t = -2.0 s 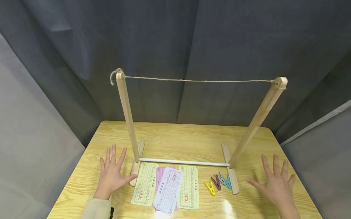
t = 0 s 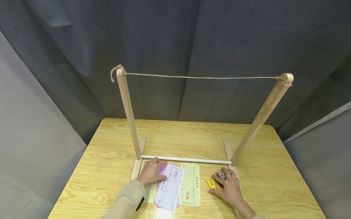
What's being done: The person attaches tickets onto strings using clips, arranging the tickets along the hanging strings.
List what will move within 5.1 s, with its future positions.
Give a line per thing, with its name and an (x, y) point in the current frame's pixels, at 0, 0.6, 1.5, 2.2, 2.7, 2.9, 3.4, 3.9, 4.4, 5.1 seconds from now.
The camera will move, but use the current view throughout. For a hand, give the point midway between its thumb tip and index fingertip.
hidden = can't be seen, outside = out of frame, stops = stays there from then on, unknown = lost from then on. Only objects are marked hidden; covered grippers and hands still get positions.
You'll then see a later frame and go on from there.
white paper ticket: (170, 188) (170, 188) (171, 188) (169, 186) (169, 185) (169, 185) (167, 182) (166, 177) (164, 169) (163, 162)
yellow clip: (212, 184) (212, 184) (212, 181) (214, 180) (217, 178) (218, 177) (218, 174) (219, 170) (219, 165) (219, 157)
left hand: (173, 168) (176, 170) (175, 170) (172, 171) (169, 170) (169, 170) (167, 168) (167, 165) (165, 160) (162, 153)
right hand: (215, 181) (214, 180) (214, 178) (216, 177) (219, 175) (220, 175) (220, 171) (221, 169) (221, 164) (221, 155)

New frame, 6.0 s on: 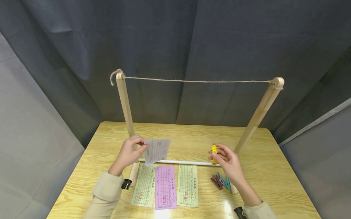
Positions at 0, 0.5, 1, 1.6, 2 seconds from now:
white paper ticket: (157, 151) (155, 144) (153, 137) (148, 126) (146, 117)
yellow clip: (214, 153) (213, 151) (213, 142) (212, 129) (209, 119)
left hand: (154, 145) (152, 138) (148, 131) (143, 116) (138, 105)
right hand: (217, 147) (214, 146) (215, 140) (214, 129) (210, 119)

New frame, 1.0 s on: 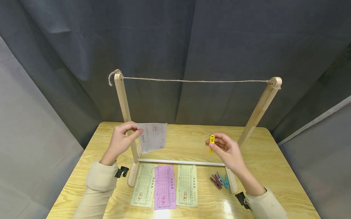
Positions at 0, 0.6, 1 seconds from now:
white paper ticket: (152, 137) (147, 127) (145, 117)
yellow clip: (212, 142) (211, 129) (207, 119)
left hand: (147, 131) (141, 116) (136, 105)
right hand: (214, 140) (213, 129) (209, 119)

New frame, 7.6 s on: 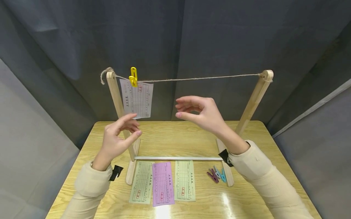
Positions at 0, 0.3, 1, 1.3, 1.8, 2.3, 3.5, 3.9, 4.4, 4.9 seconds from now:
left hand: (146, 123) (150, 128) (166, 143) (169, 149) (175, 156) (178, 164) (181, 166) (182, 165) (182, 167) (180, 170)
right hand: (182, 109) (190, 119) (201, 138) (205, 144) (210, 152) (216, 160) (215, 171) stops

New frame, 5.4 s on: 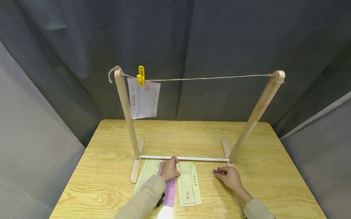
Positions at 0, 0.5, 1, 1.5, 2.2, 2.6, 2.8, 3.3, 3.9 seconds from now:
pale yellow-green paper ticket: (189, 184) (193, 179) (190, 176) (187, 170) (184, 165) (181, 160) (180, 157) (180, 150) (180, 146)
purple clip: (219, 172) (219, 170) (221, 168) (222, 164) (223, 158) (222, 156) (223, 155) (222, 149) (221, 136)
left hand: (184, 167) (187, 167) (186, 165) (184, 162) (180, 156) (177, 152) (177, 149) (175, 145) (175, 140)
right hand: (221, 171) (222, 168) (224, 165) (223, 159) (223, 157) (225, 154) (225, 151) (225, 145) (224, 134)

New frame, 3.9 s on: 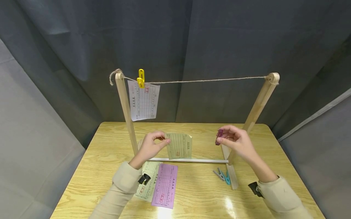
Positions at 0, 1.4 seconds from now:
pale yellow-green paper ticket: (179, 147) (175, 119)
purple clip: (219, 136) (210, 102)
left hand: (175, 140) (168, 109)
right hand: (222, 135) (211, 104)

